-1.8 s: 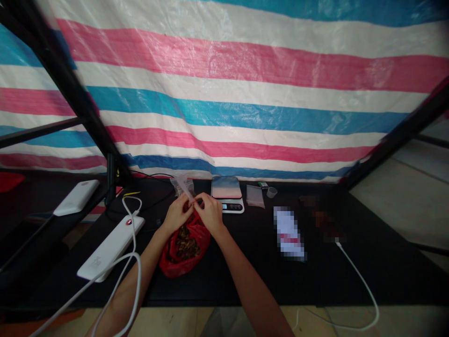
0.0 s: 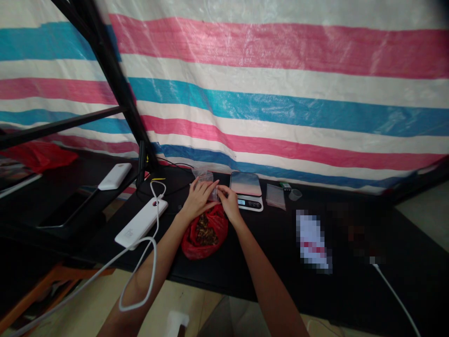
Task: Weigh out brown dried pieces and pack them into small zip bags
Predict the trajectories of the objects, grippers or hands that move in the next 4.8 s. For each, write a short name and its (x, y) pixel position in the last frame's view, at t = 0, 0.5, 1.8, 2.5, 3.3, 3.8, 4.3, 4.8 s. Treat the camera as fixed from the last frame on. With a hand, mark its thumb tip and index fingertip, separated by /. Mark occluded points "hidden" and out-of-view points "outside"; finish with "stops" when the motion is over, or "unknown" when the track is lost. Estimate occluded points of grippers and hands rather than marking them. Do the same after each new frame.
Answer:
red plastic bag of dried pieces: (205, 234) (205, 234) (205, 234) (202, 228) (202, 226) (199, 228) stops
small clear plastic cup: (295, 195) (295, 195) (300, 193) (292, 196) (242, 209) (203, 219) stops
left hand: (217, 199)/(219, 181) (213, 197)/(216, 180) (253, 186)/(251, 167) (187, 227)/(181, 208) (189, 214)/(188, 213) (186, 215)/(186, 212) (188, 215)/(188, 211) (184, 215)/(185, 211)
right hand: (219, 190)/(215, 187) (209, 193)/(209, 191) (288, 194)/(297, 186) (290, 198)/(294, 191) (218, 225)/(212, 211) (211, 219)/(205, 214) (206, 222)/(202, 210) (203, 223)/(200, 210)

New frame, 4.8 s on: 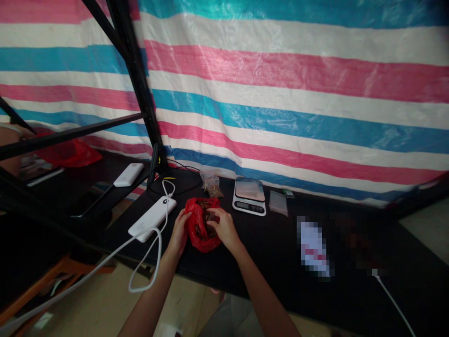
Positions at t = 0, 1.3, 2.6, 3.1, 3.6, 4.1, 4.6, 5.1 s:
small clear plastic cup: (211, 217) (274, 185) (220, 225) (227, 223) (230, 220) (230, 217) (224, 220) (220, 222)
left hand: (192, 213)/(192, 210) (264, 192)/(263, 178) (237, 191)/(239, 184) (214, 211)/(218, 205) (214, 202)/(214, 202) (218, 196)/(219, 197) (204, 211)/(199, 200) (199, 206)/(201, 204)
right hand: (208, 222)/(206, 210) (275, 188)/(273, 180) (219, 233)/(216, 220) (228, 227)/(226, 219) (231, 223)/(228, 216) (230, 219)/(228, 212) (225, 224)/(221, 216) (222, 226)/(217, 221)

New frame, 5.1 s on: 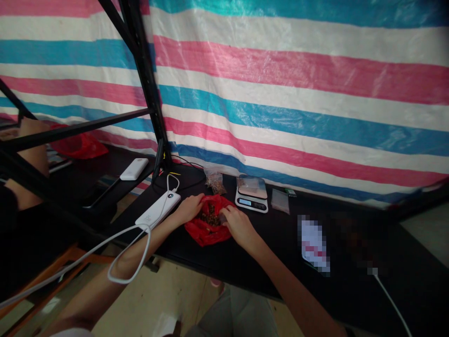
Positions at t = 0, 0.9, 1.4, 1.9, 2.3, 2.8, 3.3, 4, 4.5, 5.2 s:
small clear plastic cup: (223, 217) (220, 219) (216, 217) (242, 209) (271, 193) (272, 184) (271, 176) (267, 176) (258, 198) (223, 223)
small clear zip bag: (252, 185) (252, 185) (252, 185) (252, 185) (256, 185) (257, 184) (259, 180) (255, 178) (252, 186) (251, 187)
left hand: (203, 201)/(205, 200) (207, 200)/(204, 202) (206, 200)/(204, 201) (210, 203)/(210, 193) (256, 193)/(256, 178) (258, 191)/(258, 176) (267, 187)/(267, 172) (260, 182)/(261, 172) (244, 195)/(249, 182) (211, 192)/(211, 198)
right hand: (225, 221)/(221, 216) (218, 223)/(215, 214) (218, 224)/(218, 213) (245, 212)/(243, 201) (273, 196)/(273, 189) (274, 187)/(274, 182) (271, 181)/(269, 173) (268, 180)/(263, 172) (258, 205)/(255, 194) (221, 230)/(219, 219)

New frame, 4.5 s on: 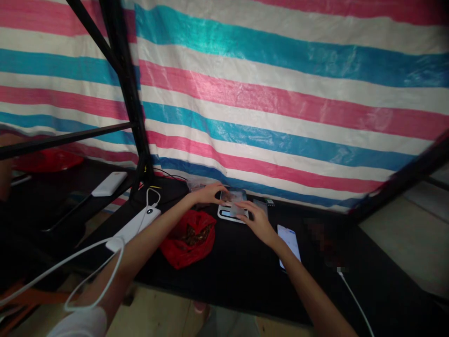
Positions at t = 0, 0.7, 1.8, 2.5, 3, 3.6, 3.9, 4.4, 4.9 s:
small clear plastic cup: (236, 209) (204, 237) (195, 233) (191, 228) (236, 204) (255, 197) (251, 195) (250, 189) (247, 187)
small clear zip bag: (231, 198) (229, 198) (229, 198) (229, 198) (229, 198) (238, 197) (238, 197) stops
left hand: (224, 206)/(229, 194) (192, 205)/(193, 211) (182, 211)/(186, 212) (178, 209)/(180, 208) (217, 208)/(221, 197) (241, 201)/(242, 192) (241, 201)/(242, 193) (246, 200)/(247, 191) (246, 197)/(247, 189)
right hand: (237, 216)/(234, 205) (202, 244)/(200, 233) (194, 237)/(192, 227) (193, 232)/(194, 222) (238, 206)/(236, 198) (258, 199)/(257, 193) (254, 197)/(253, 192) (252, 192)/(250, 185) (249, 190)/(244, 185)

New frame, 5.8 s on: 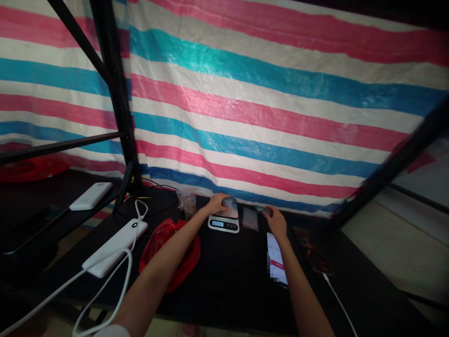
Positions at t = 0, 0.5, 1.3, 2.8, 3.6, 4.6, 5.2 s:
small clear plastic cup: (267, 212) (267, 216) (263, 217) hidden (192, 239) (241, 203) (234, 195)
left hand: (231, 211)/(231, 197) (187, 189)/(188, 185) (183, 211)/(187, 205) (167, 260)/(165, 264) (159, 247)/(154, 236) (232, 211)/(233, 203) (233, 205)/(236, 198)
right hand: (266, 212)/(266, 207) (264, 219)/(271, 211) (262, 220)/(267, 212) (184, 252)/(177, 247) (191, 249)/(191, 233) (242, 206)/(243, 200) (239, 197)/(232, 193)

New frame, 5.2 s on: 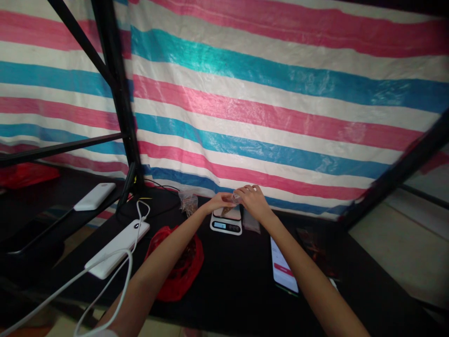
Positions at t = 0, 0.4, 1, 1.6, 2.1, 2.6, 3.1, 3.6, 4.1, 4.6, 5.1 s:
small clear plastic cup: (236, 197) (250, 197) (265, 215) (265, 219) stops
small clear zip bag: (227, 204) (228, 204) (226, 209) (226, 209) (226, 209) (225, 209) (209, 223) (207, 224) (208, 225) stops
left hand: (236, 207)/(238, 199) (233, 207)/(234, 198) (207, 200)/(210, 194) (192, 209)/(195, 206) (192, 210)/(195, 208) (193, 211)/(196, 208) (201, 221)/(204, 215) (201, 216)/(201, 217) (202, 216)/(203, 218) (204, 218)/(204, 219) (205, 219)/(204, 220)
right hand: (241, 198)/(234, 194) (250, 198)/(254, 188) (264, 217)/(269, 211) (264, 222)/(269, 217) (263, 220)/(271, 214) (233, 212)/(233, 212) (215, 221)/(213, 221) (215, 220)/(215, 215) (217, 218)/(218, 212) (219, 217)/(221, 213) (216, 220)/(215, 221)

